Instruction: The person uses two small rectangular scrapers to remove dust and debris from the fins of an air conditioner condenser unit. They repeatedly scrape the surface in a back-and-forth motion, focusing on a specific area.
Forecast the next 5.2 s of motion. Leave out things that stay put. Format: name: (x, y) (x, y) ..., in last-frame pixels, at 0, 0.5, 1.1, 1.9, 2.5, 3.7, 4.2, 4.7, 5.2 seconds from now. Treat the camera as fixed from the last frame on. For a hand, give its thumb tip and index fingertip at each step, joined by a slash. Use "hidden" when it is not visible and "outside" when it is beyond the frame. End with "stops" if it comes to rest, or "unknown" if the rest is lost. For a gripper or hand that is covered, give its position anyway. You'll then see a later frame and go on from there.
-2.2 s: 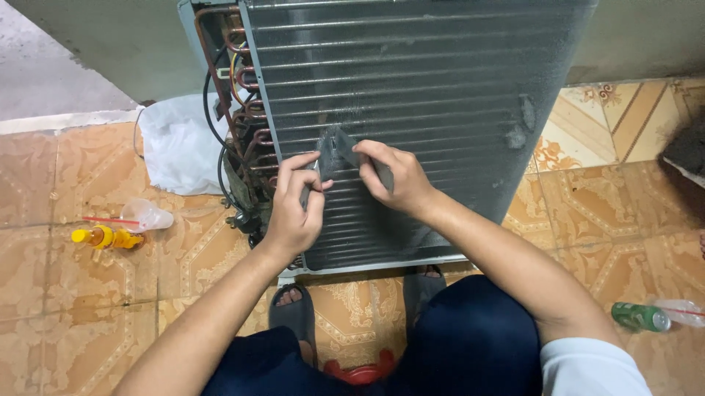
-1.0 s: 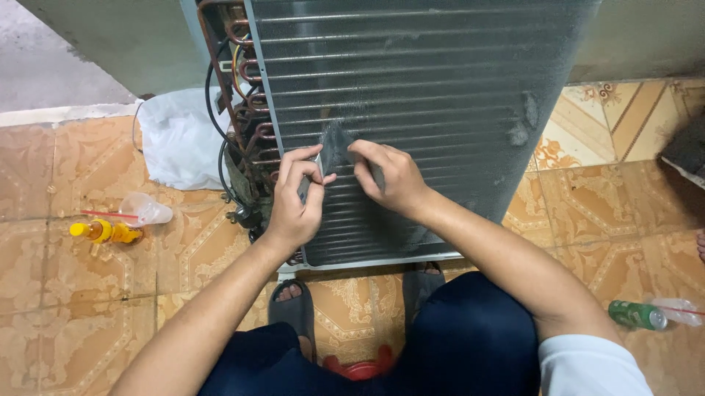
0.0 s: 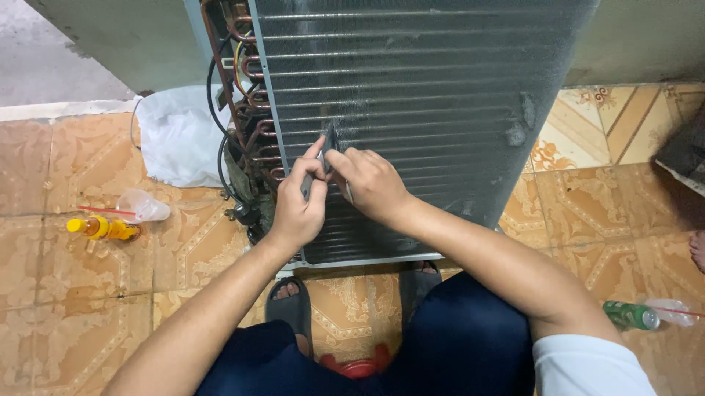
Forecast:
gray rectangular metal scraper: (342, 163) (357, 155) (367, 145) (357, 152) (359, 153) (361, 153) (359, 154) (353, 154) (360, 159)
left hand: (318, 175)/(321, 179) (316, 171)/(319, 168) (306, 161)/(311, 159) (317, 165)/(321, 165) (315, 168)/(320, 171) (313, 166)/(317, 168) (320, 165)/(324, 166) (322, 166)/(326, 165) (324, 179)/(327, 185)
right hand: (335, 171)/(327, 153) (349, 154)/(340, 136) (365, 144)/(358, 129) (353, 155)/(345, 138) (352, 156)/(344, 139) (355, 158)/(345, 138) (354, 157)/(344, 139) (352, 161)/(343, 143) (355, 159)/(344, 145)

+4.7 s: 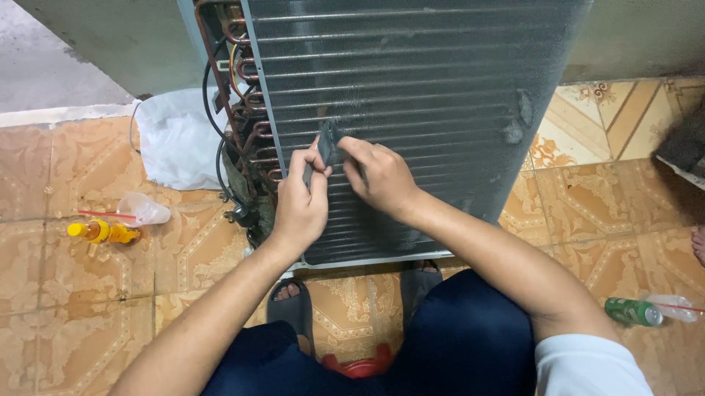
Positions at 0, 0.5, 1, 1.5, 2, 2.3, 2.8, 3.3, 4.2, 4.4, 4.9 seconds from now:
gray rectangular metal scraper: (321, 154) (323, 158) (322, 159) (308, 142) (288, 140) (303, 144) (312, 150) (314, 150) (316, 154) stops
gray rectangular metal scraper: (349, 155) (356, 160) (355, 157) (368, 134) (401, 122) (386, 132) (365, 148) (360, 153) (349, 158) stops
left hand: (318, 167)/(322, 167) (321, 180)/(324, 186) (321, 175)/(324, 181) (305, 161)/(303, 162) (285, 157)/(285, 159) (296, 161)/(298, 162) (309, 163)/(311, 166) (308, 166)/(312, 168) (311, 171)/(316, 172) stops
right hand: (348, 162)/(339, 144) (351, 160)/(340, 146) (349, 160)/(338, 144) (368, 138)/(359, 124) (405, 115)/(403, 104) (387, 127)/(382, 114) (362, 145)/(353, 132) (353, 151)/(343, 138) (348, 164)/(337, 147) stops

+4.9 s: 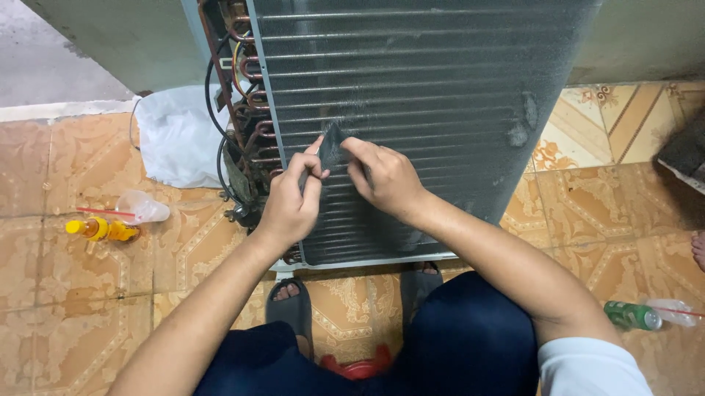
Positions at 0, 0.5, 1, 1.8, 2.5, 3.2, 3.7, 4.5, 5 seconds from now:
gray rectangular metal scraper: (354, 157) (355, 155) (358, 156) (372, 147) (391, 135) (413, 125) (447, 127) (461, 126) (437, 132)
right hand: (351, 162)/(342, 143) (353, 161)/(344, 141) (353, 160)/(345, 142) (369, 143)/(361, 131) (391, 130)/(385, 118) (415, 116)/(412, 102) (450, 117)/(449, 106) (458, 113)/(452, 91) (431, 128)/(424, 110)

